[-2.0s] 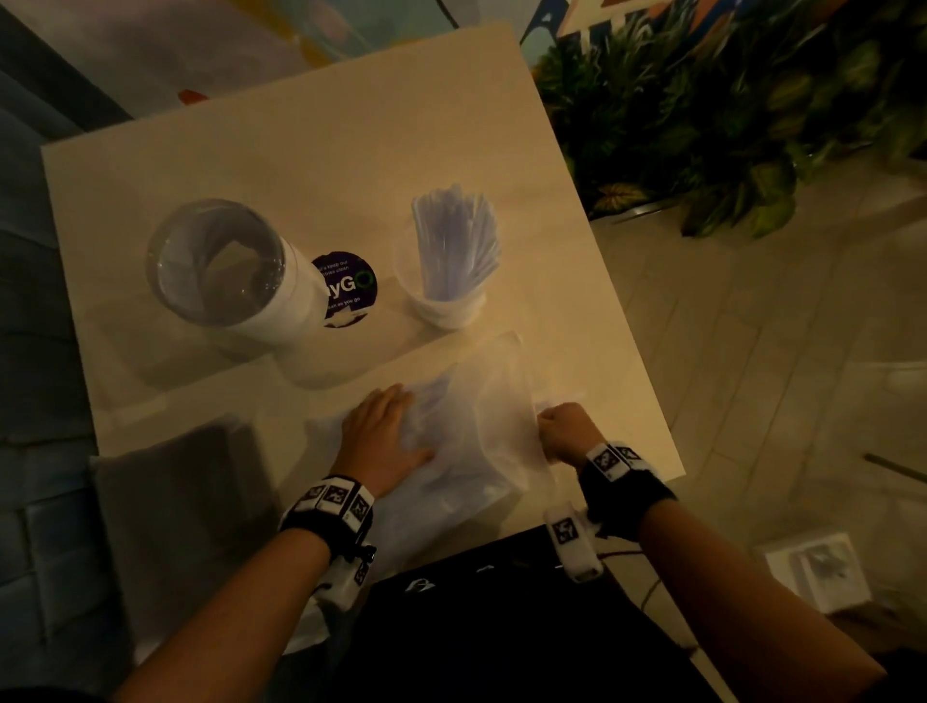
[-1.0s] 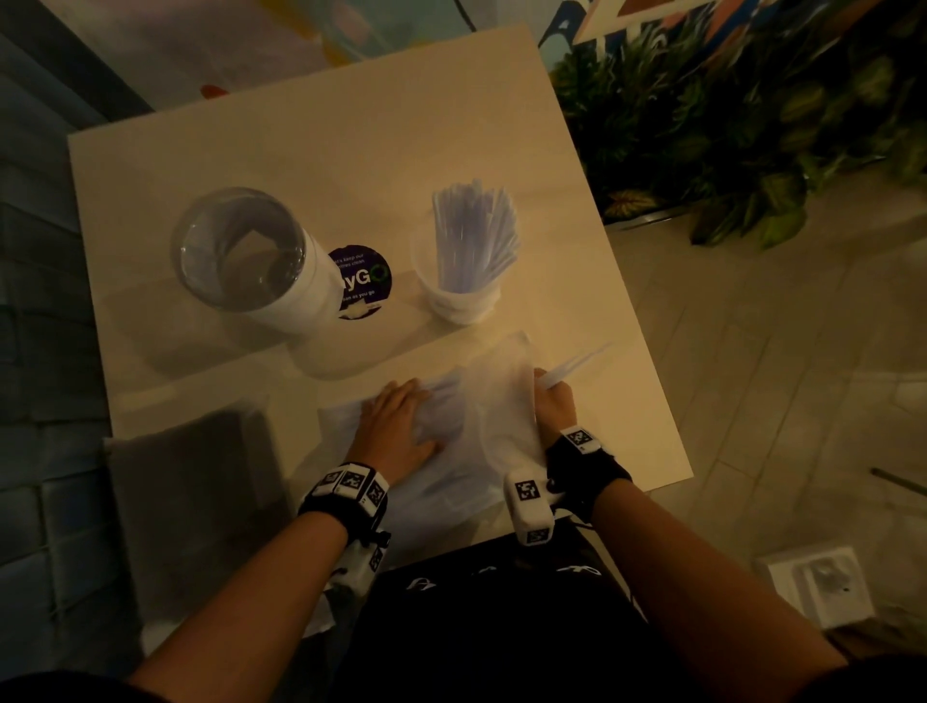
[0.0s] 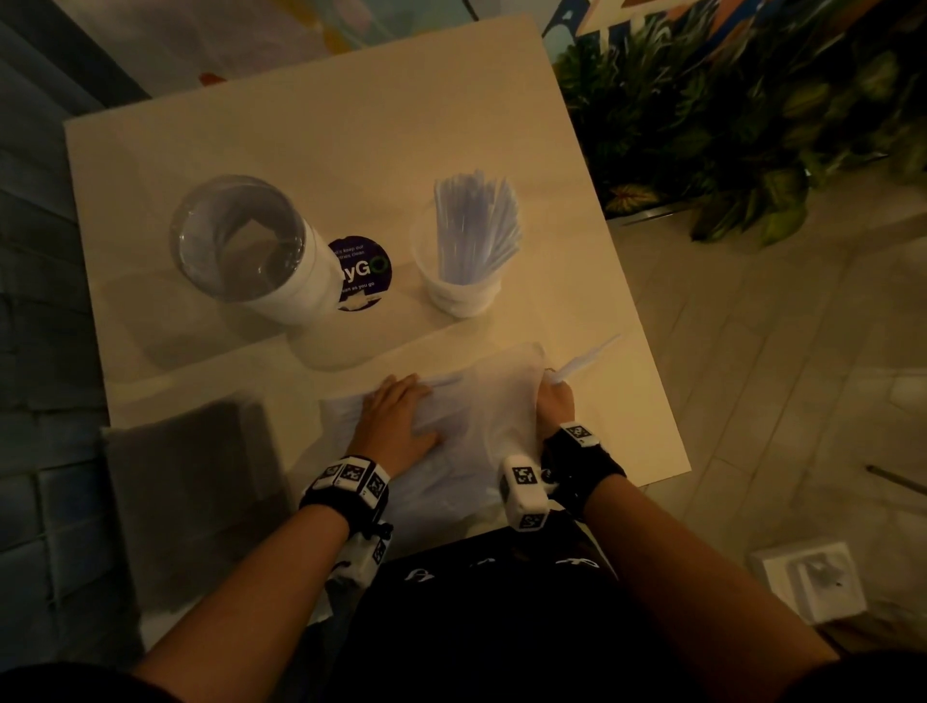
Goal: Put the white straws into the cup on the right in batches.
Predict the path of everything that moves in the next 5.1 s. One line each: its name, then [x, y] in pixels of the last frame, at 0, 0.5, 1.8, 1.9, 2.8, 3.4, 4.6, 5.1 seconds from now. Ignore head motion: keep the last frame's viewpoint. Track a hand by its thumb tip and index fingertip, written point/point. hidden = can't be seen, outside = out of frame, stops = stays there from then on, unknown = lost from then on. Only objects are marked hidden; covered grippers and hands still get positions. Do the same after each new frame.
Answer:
clear plastic bag of straws: [446, 449] [445, 454] [403, 436] [403, 436] [403, 436] [403, 436] [446, 450] [451, 444]
bunch of white straws: [558, 375] [597, 365] [542, 305] [533, 312] [575, 169] hidden hidden hidden
left hand: [439, 432]/[428, 385] [444, 432]/[426, 383] [496, 377]/[486, 399] [491, 382]/[477, 407] [429, 294]/[434, 305] [467, 283]/[460, 288] [437, 444]/[426, 394] [425, 432]/[425, 392]
right hand: [534, 367]/[525, 384] [598, 321]/[592, 357] [472, 271]/[489, 313] [460, 280]/[491, 333] [555, 90]/[548, 156] [562, 130]/[568, 138] [509, 380]/[499, 384] [525, 406]/[528, 422]

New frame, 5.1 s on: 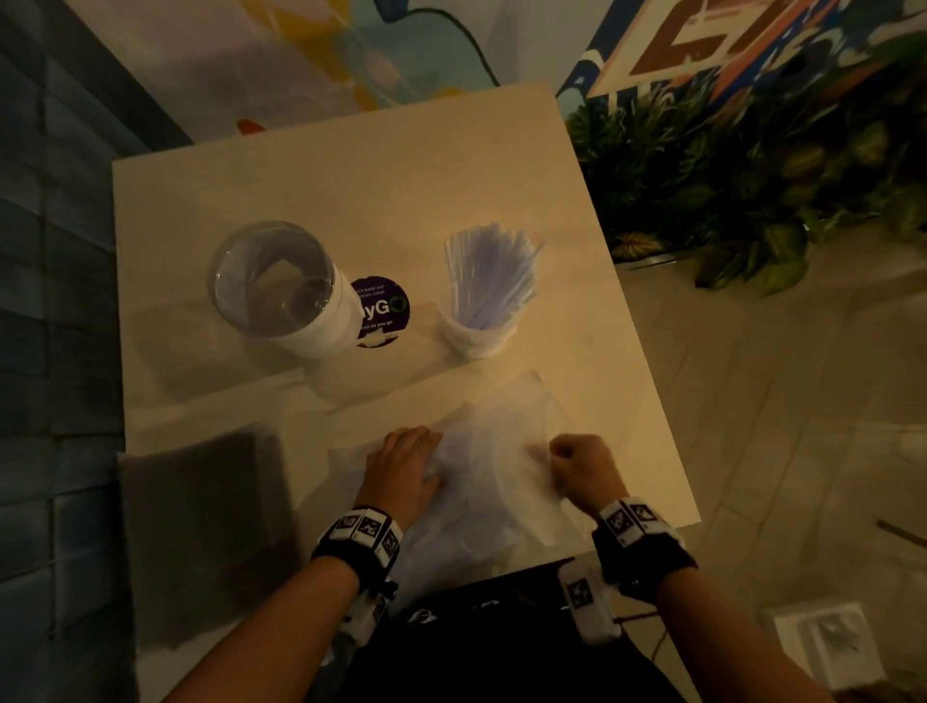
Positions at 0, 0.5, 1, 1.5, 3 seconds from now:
clear plastic bag of straws: [463, 486] [456, 486] [458, 486] [458, 482] [477, 510]
bunch of white straws: hidden [525, 410] [536, 414] [551, 409] [526, 379]
left hand: [437, 471]/[438, 431] [436, 471]/[436, 429] [444, 472]/[436, 430] [446, 471]/[437, 427] [490, 401]/[512, 416]
right hand: [537, 449]/[539, 465] [512, 414]/[500, 417] [519, 399]/[508, 429] [531, 377]/[513, 400] [489, 321]/[503, 335]

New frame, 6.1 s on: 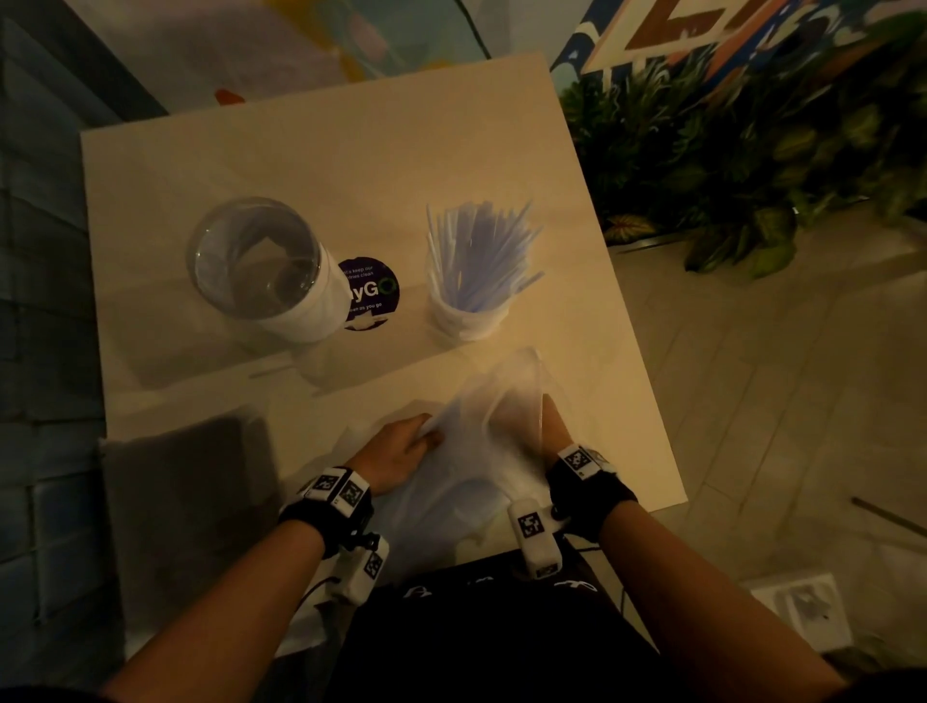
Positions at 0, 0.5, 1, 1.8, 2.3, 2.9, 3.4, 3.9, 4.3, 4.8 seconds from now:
bunch of white straws: hidden hidden [554, 401] [701, 300] [614, 331] [535, 360] [563, 314] [504, 229] hidden hidden
left hand: [439, 434]/[446, 433] [444, 450]/[458, 439] [433, 435]/[437, 426] [452, 386]/[446, 360] unknown

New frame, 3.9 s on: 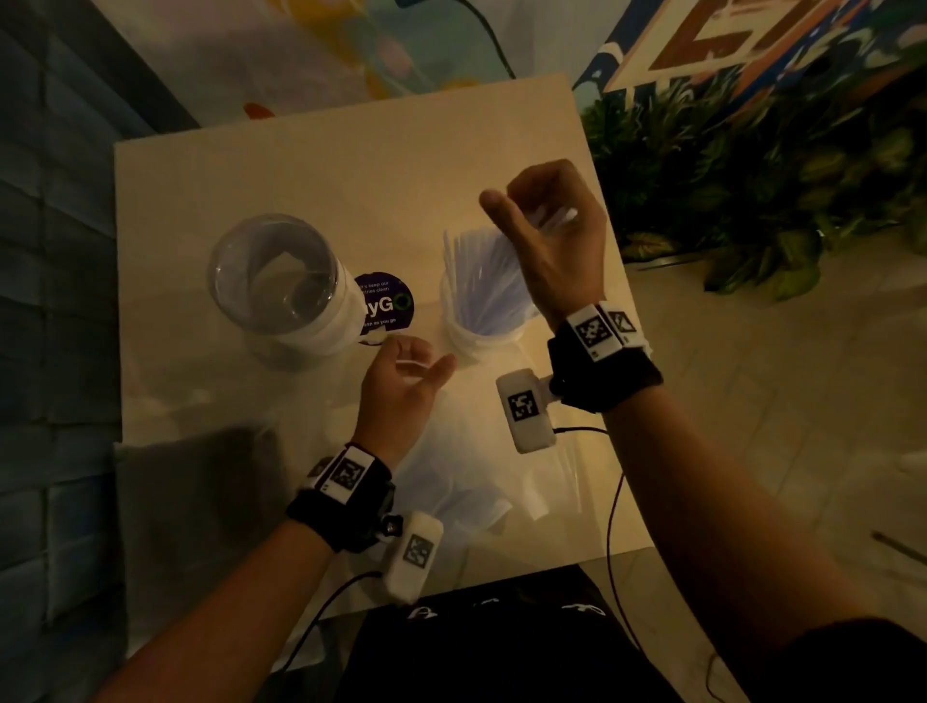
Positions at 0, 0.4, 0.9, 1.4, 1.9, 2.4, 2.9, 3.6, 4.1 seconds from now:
left hand: [452, 358]/[431, 350] [497, 328]/[429, 258] [522, 301]/[477, 228] [506, 281]/[471, 224] [434, 417]/[407, 378] [442, 461]/[447, 444] [458, 485]/[456, 452] [455, 483]/[457, 476] [476, 483]/[482, 473]
right hand: [487, 192]/[511, 199] [534, 352]/[578, 280] [482, 302]/[495, 252] [478, 288]/[505, 230] [593, 385]/[590, 384] [501, 455]/[502, 459] [537, 434]/[529, 424] [502, 464]/[497, 462] [492, 458]/[484, 446]

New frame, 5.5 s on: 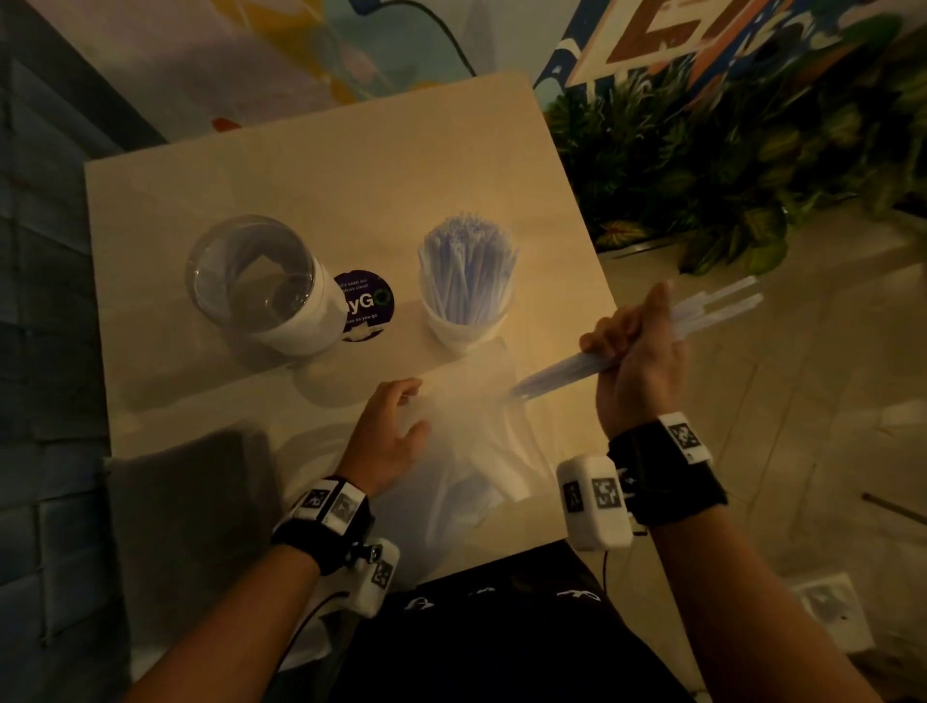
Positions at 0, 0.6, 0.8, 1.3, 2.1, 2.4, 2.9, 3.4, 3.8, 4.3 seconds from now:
clear plastic bag of straws: [456, 464] [456, 464] [456, 464] [456, 464] [460, 456] [476, 445] [481, 439] [484, 439] [473, 446] [456, 468]
bunch of white straws: [634, 345] [576, 330] [523, 359] [544, 200] hidden hidden hidden hidden hidden hidden
bunch of white straws: hidden hidden hidden hidden hidden hidden [551, 397] [533, 399] [555, 394] [676, 267]
left hand: [425, 420]/[420, 384] [437, 354]/[494, 364] [455, 371]/[499, 369] [397, 372]/[418, 386] [451, 446]/[426, 431] [455, 429]/[463, 411] [458, 418]/[460, 405] [467, 423]/[469, 399] [455, 434]/[459, 422] [445, 442]/[419, 415]
right hand: [658, 284]/[637, 333] [546, 273]/[542, 325] [497, 300]/[494, 348] [510, 158]/[507, 198] [542, 427]/[533, 438] [504, 445]/[516, 455] [547, 383]/[546, 392] [506, 396]/[504, 387] [550, 357]/[543, 387] [654, 204]/[663, 262]

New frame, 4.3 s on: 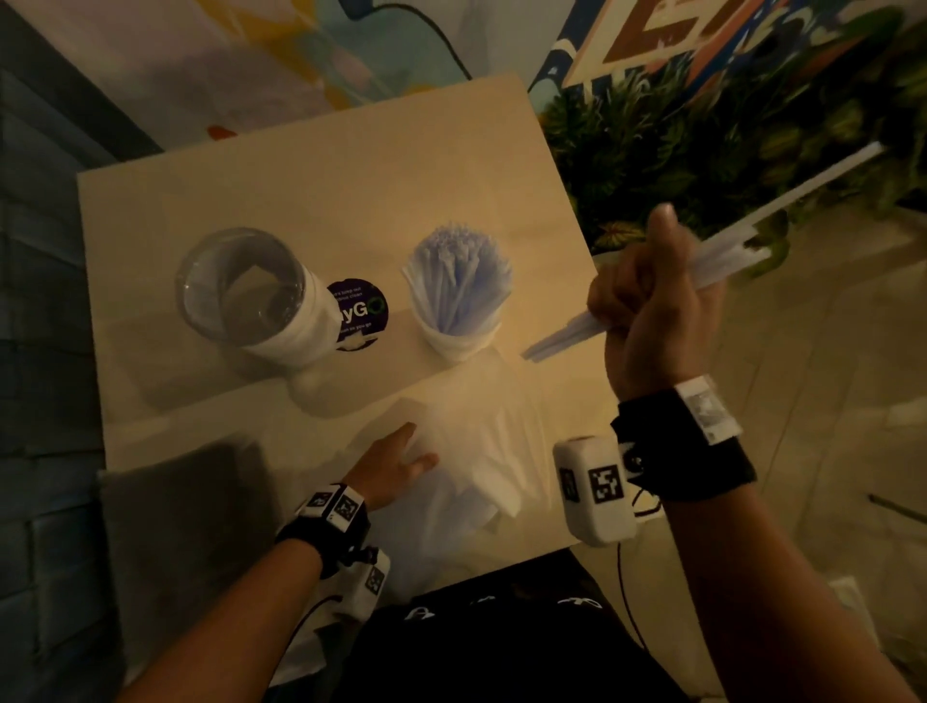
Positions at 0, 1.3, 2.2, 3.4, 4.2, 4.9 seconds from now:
clear plastic bag of straws: [452, 478] [464, 472] [473, 462] [449, 466] stops
bunch of white straws: hidden hidden [536, 416] [520, 368] hidden hidden
left hand: [440, 453]/[414, 424] [454, 479]/[459, 463] [456, 461]/[465, 442] [434, 362]/[486, 384] [409, 340]/[393, 332] [453, 287]/[429, 242]
right hand: [643, 218]/[653, 278] [515, 460]/[518, 478] [509, 426]/[519, 431] [472, 333]/[487, 354] [466, 259]/[493, 229] [444, 306]/[464, 245]

